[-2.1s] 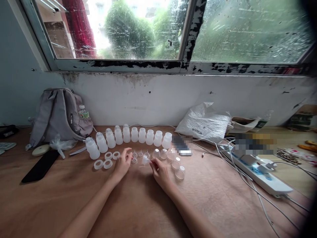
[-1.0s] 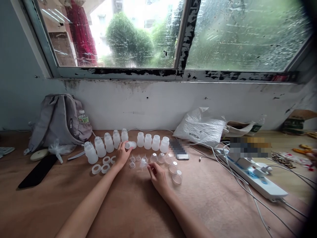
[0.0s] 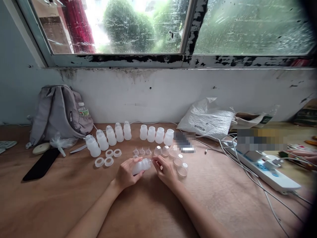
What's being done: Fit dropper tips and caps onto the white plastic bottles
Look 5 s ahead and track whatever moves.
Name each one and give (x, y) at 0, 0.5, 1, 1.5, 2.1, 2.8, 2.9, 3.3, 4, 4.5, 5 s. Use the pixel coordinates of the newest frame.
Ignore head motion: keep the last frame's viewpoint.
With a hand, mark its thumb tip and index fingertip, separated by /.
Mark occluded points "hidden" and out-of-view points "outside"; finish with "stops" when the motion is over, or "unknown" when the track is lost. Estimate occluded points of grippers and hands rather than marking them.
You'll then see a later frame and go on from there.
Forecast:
white plastic bottle: (139, 167) (138, 167) (141, 170) (139, 167) (143, 179) (142, 178) (143, 177) (139, 162) (138, 163) (139, 165) (140, 167)
white collar with dropper tip: (147, 163) (146, 164) (148, 167) (147, 163) (151, 164) (150, 163) (150, 162) (144, 155) (143, 156) (145, 160) (147, 164)
clear plastic cap: (158, 151) (158, 151) (158, 151) (158, 151) (158, 151) (158, 151) (158, 151) (158, 151) (158, 158) (158, 159) (155, 160)
left hand: (141, 171)/(143, 159) (142, 171)/(143, 160) (145, 176)/(145, 162) (145, 173)/(142, 161) (146, 166)/(151, 171) (144, 164)/(152, 173) (150, 172)/(150, 174) (145, 166)/(142, 160) (144, 166)/(140, 160) (144, 170)/(139, 158) (143, 172)/(141, 160)
right hand: (154, 162)/(151, 161) (154, 162)/(153, 165) (153, 160)/(159, 171) (152, 162)/(149, 160) (152, 165)/(147, 158) (154, 163)/(147, 158) (153, 164)/(148, 157) (155, 158)/(155, 149) (163, 157)/(160, 148) (158, 156)/(159, 153) (158, 155)/(160, 158)

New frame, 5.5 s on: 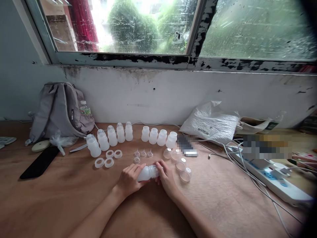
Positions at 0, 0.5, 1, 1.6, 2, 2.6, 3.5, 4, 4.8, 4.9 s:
white plastic bottle: (145, 174) (149, 180) (148, 175) (145, 168) (146, 170) (136, 135) stops
white collar with dropper tip: (153, 171) (156, 176) (155, 172) (146, 159) (147, 159) hidden hidden (137, 127) stops
clear plastic cap: (156, 171) (160, 175) (159, 171) (146, 156) (147, 157) hidden hidden (137, 124) stops
white screw ring: (118, 154) (118, 154) (118, 154) (118, 154) (118, 154) (118, 154) (118, 154) (122, 157) (130, 163) (131, 163)
clear dropper tip: (150, 154) (150, 154) (150, 154) (150, 154) (150, 154) (150, 154) (150, 154) (150, 154) (148, 157) (144, 162)
left hand: (148, 180)/(147, 166) (153, 184)/(150, 170) (153, 182)/(149, 166) (149, 175)/(141, 161) (149, 159)/(149, 150) (141, 122)/(139, 120) (141, 124)/(138, 122) (132, 141)/(132, 138) (134, 165)/(132, 162) (134, 165)/(132, 159)
right hand: (156, 163)/(155, 168) (160, 165)/(158, 173) (158, 162)/(156, 167) (167, 156)/(161, 155) (165, 157)/(161, 156) (165, 158)/(162, 157) (161, 159)/(158, 159) (159, 161)/(156, 161) (150, 166)/(146, 161) (149, 171)/(143, 167)

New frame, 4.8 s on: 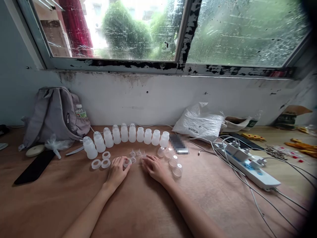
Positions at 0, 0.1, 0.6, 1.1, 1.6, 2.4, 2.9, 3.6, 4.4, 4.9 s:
white plastic bottle: (140, 135) (140, 135) (140, 135) (140, 135) (140, 135) (140, 135) (140, 135) (140, 135) (145, 152) (142, 164)
white screw ring: (126, 163) (127, 162) (135, 170) (136, 171) (137, 173) (143, 172) (144, 171) (125, 156) (126, 156) (131, 159)
clear dropper tip: (143, 156) (140, 161) (137, 169) (137, 170) (137, 171) (141, 171) (141, 168) (123, 156) (123, 157) (129, 160)
left hand: (130, 164)/(128, 162) (130, 164)/(128, 159) (138, 174)/(138, 166) (139, 175)/(139, 168) (137, 166)/(137, 169) (141, 178)/(144, 171) (140, 168)/(139, 162) (124, 156)/(123, 156) (122, 156)/(125, 158) (128, 160)/(129, 162)
right hand: (146, 165)/(142, 160) (144, 169)/(139, 165) (145, 170)/(140, 173) (145, 168)/(142, 170) (141, 173)/(138, 169) (146, 171)/(145, 169) (145, 167)/(144, 165) (141, 150)/(139, 141) (147, 147)/(148, 143) (141, 171)/(143, 158)

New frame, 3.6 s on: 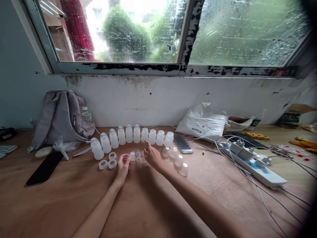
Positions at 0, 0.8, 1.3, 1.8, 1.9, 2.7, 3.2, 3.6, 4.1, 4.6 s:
white plastic bottle: (145, 135) (151, 151) (149, 163) (153, 163) (154, 163) (152, 164) (151, 165) (148, 167) (146, 171) (143, 177)
white screw ring: (132, 156) (133, 156) (138, 159) (140, 161) (140, 161) (140, 161) (141, 160) (138, 163) (134, 165) (134, 161)
clear dropper tip: (130, 156) (130, 157) (136, 160) (137, 161) (137, 161) (136, 160) (137, 159) (135, 161) (129, 161) (125, 165)
left hand: (131, 156)/(129, 156) (129, 156)/(132, 158) (135, 159)/(136, 161) (137, 160)/(137, 161) (137, 160)/(137, 162) (135, 160)/(136, 153) (140, 162)/(141, 160) (137, 160)/(140, 158) (135, 159)/(138, 157) (135, 163)/(135, 165)
right hand: (146, 150)/(145, 142) (154, 147)/(154, 143) (148, 171)/(149, 157) (154, 167)/(151, 158) (154, 166)/(151, 157) (152, 168)/(150, 159) (152, 165)/(150, 162) (149, 168)/(148, 166) (147, 173)/(146, 167) (141, 177)/(144, 177)

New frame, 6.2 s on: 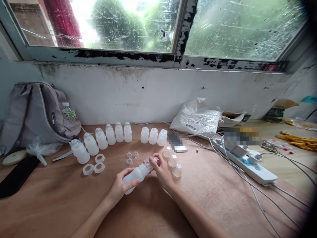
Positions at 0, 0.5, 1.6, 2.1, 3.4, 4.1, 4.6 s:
white plastic bottle: (133, 180) (132, 176) (133, 180) (137, 154) (136, 134) stops
clear plastic cap: (152, 163) (149, 164) (149, 169) (154, 150) (136, 125) stops
white screw ring: (144, 169) (144, 168) (144, 172) (149, 151) (136, 128) stops
white screw ring: (99, 168) (99, 168) (99, 168) (99, 168) hidden (124, 168) (132, 171)
clear dropper tip: (129, 161) (129, 161) (129, 161) (129, 161) (129, 161) (131, 173) (133, 171)
left hand: (140, 179)/(139, 170) (139, 179)/(136, 169) (140, 183)/(137, 174) (123, 165)/(121, 154) (118, 169)/(126, 159) (127, 171)/(127, 162) (134, 176)/(134, 167)
right hand: (151, 158)/(152, 158) (149, 160)/(147, 160) (147, 166)/(146, 162) (153, 151)/(155, 144) (134, 156)/(133, 157) (135, 174)/(133, 172) (141, 167)/(136, 166)

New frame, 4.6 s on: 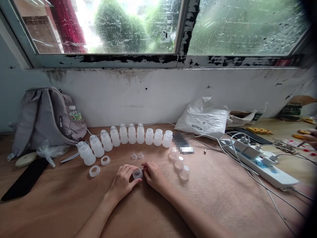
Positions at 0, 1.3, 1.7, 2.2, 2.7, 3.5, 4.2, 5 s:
white plastic bottle: (149, 136) (149, 136) (149, 136) (149, 136) (149, 136) (150, 154) (143, 169) (147, 170)
white screw ring: (137, 173) (143, 172) (142, 171) (142, 172) (137, 167) (129, 166) (132, 167) (134, 168)
clear dropper tip: (138, 173) (142, 170) (140, 170) (140, 168) (135, 166) (125, 166) (128, 166) (130, 168)
left hand: (140, 179)/(139, 170) (141, 174)/(141, 166) (139, 176)/(141, 172) (140, 178)/(144, 170) (135, 167)/(135, 164) (125, 163)/(127, 170) (128, 164)/(128, 166) (131, 167)/(131, 168)
right hand: (146, 170)/(141, 168) (147, 171)/(146, 171) (144, 172)/(144, 171) (144, 170)/(145, 168) (143, 165)/(141, 158) (153, 150)/(151, 147) (145, 176)/(142, 162) (148, 175)/(143, 164)

